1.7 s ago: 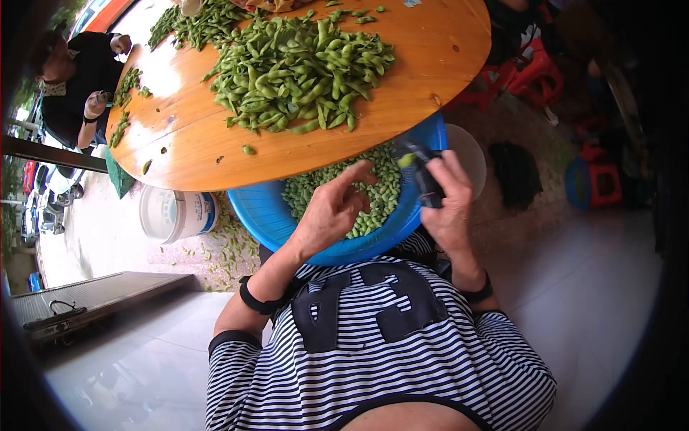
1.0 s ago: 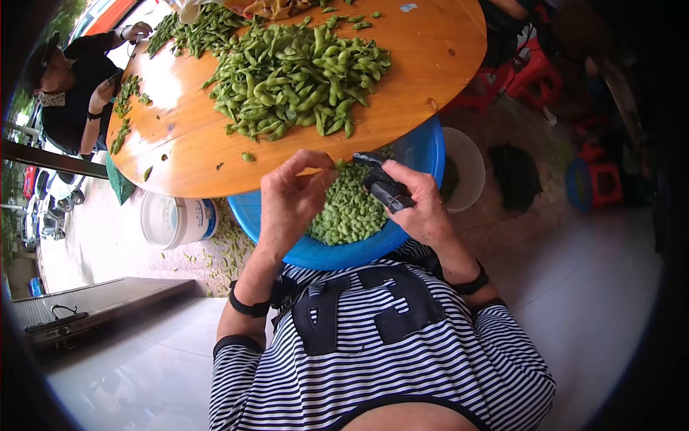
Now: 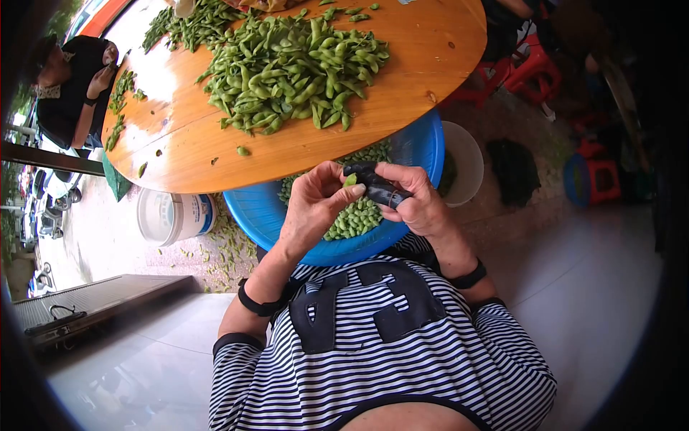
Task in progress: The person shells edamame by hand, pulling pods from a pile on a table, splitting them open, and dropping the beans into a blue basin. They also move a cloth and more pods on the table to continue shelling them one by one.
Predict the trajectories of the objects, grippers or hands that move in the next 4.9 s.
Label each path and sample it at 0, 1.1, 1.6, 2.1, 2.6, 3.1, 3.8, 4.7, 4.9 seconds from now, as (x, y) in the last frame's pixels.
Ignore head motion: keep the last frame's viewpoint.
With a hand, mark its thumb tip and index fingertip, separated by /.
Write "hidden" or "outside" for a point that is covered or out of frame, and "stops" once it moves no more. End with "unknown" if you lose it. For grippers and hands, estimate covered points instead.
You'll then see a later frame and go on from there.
black handheld shelling tool: (377, 186) (372, 193) (378, 186) (464, 170) (456, 160) (370, 183) (370, 188) (371, 195) (370, 199)
green edamame pod: (350, 180) (350, 180) (352, 174) (442, 153) hidden hidden hidden hidden hidden
short green edamame pod: (242, 151) (242, 151) (242, 151) (242, 151) (284, 158) (338, 168) (345, 175) (347, 176) (348, 181)
left hand: (362, 190)/(352, 183) (356, 182)/(359, 180) (345, 177)/(357, 176) (349, 207)/(359, 198) (241, 153)/(234, 148) (333, 171)/(326, 163) (346, 178)/(342, 161) (338, 175)/(346, 160) (337, 176)/(343, 161)
right hand: (388, 198)/(361, 183) (377, 204)/(367, 178) (383, 192)/(371, 175) (460, 176)/(459, 161) (453, 165)/(453, 145) (382, 203)/(352, 183) (379, 202)/(358, 180) (373, 206)/(365, 177) (370, 210)/(360, 181)

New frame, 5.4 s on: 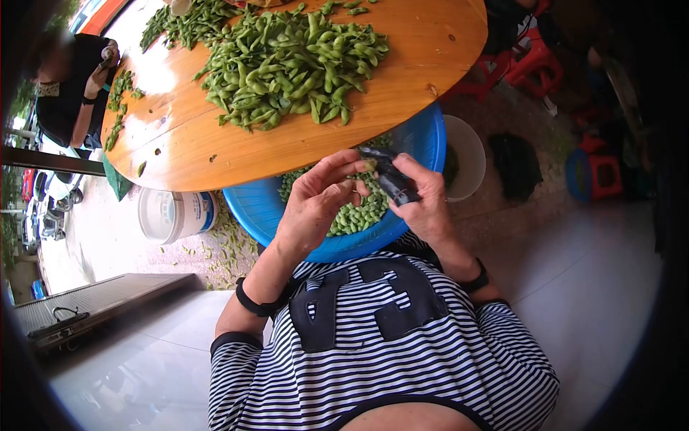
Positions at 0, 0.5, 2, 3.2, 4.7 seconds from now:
black handheld shelling tool: (392, 178) (489, 155) (391, 185) (485, 144) (384, 185)
left hand: (348, 182)/(357, 156) (268, 132)/(270, 122) (354, 177)/(355, 178) (260, 119)/(263, 108) (351, 167)/(362, 178)
right hand: (391, 187)/(382, 168) (491, 161)/(495, 135) (396, 189)/(385, 168) (483, 147)/(486, 130) (387, 190)/(377, 170)

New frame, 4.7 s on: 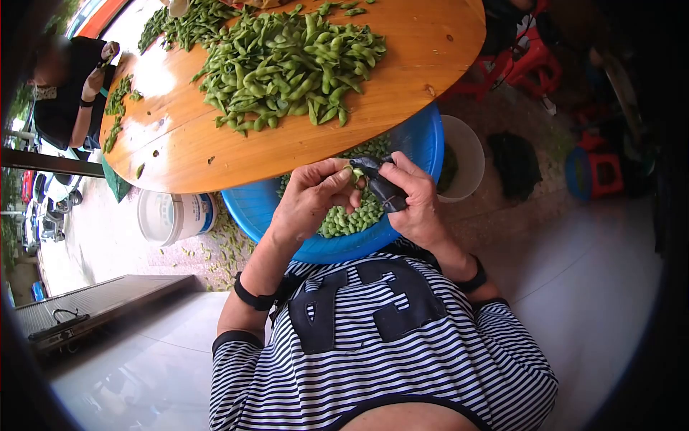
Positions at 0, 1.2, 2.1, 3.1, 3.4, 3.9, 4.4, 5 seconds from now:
black handheld shelling tool: (382, 186) (477, 156) (391, 184) (383, 181) (385, 185) (383, 184) (486, 155) (381, 182)
left hand: (348, 169)/(360, 179) (351, 199)/(358, 194) (364, 176)/(361, 176) (353, 172)/(352, 174) (357, 173)/(358, 186) (346, 181)/(359, 170) (256, 129)/(254, 113) (347, 174)/(344, 162)
right hand: (385, 191)/(375, 172) (478, 162)/(480, 136) (392, 206)/(375, 180) (387, 189)/(373, 173) (385, 195)/(373, 174) (387, 189)/(375, 172) (488, 159)/(490, 137) (386, 193)/(370, 171)

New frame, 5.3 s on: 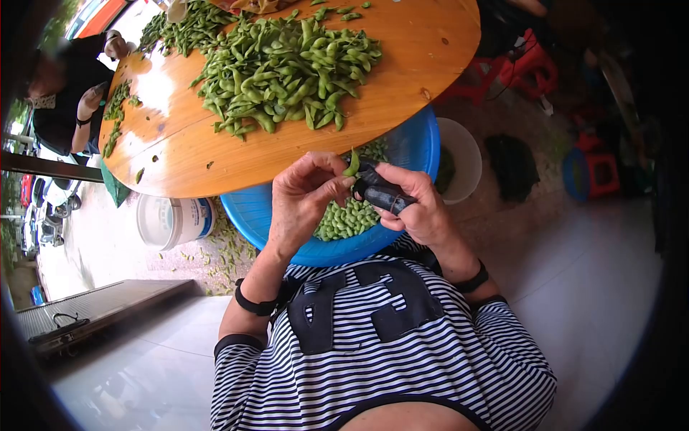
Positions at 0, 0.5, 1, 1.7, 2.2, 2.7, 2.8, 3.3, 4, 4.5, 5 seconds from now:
black handheld shelling tool: (380, 190) (380, 195) (373, 193) (399, 176) (486, 158) (421, 165) (419, 170) (390, 185) (389, 192) (379, 194) (369, 191)
curved green edamame pod: (352, 165) (356, 181) (348, 180) (377, 156) hidden hidden hidden hidden hidden hidden hidden
long green edamame pod: hidden hidden hidden hidden hidden (250, 136) (265, 148) (354, 163) (358, 179) (348, 178) (343, 172)
left hand: (349, 181)/(343, 171) (353, 194)/(342, 181) (349, 192)/(346, 162) (345, 180)/(339, 153) (263, 130)/(250, 133) (231, 144)/(237, 145) (247, 152)/(249, 157) (346, 190)/(342, 169) (351, 201)/(348, 192) (352, 185)/(348, 170) (339, 173)/(354, 154)
right hand: (386, 205)/(364, 192) (388, 208)/(364, 195) (379, 208)/(359, 192) (394, 190)/(384, 167) (488, 165)/(494, 138) (418, 167)/(411, 146) (417, 172)/(409, 153) (392, 197)/(367, 186) (405, 191)/(375, 184) (382, 202)/(367, 178) (372, 201)/(362, 175)

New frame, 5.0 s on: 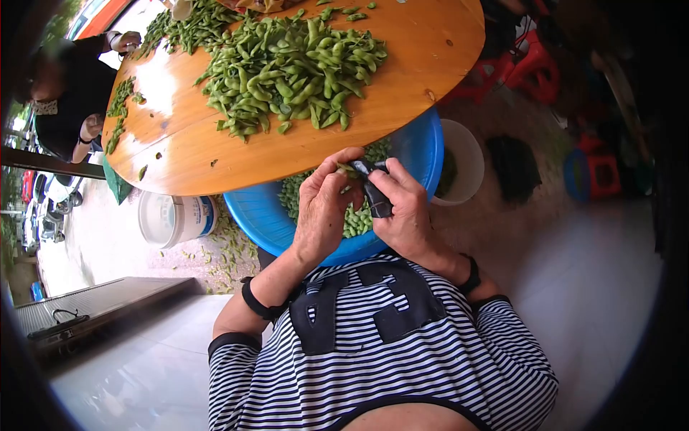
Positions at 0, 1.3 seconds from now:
left hand: (343, 172)/(359, 154) (345, 170)/(359, 168)
right hand: (377, 201)/(367, 175) (391, 186)/(369, 180)

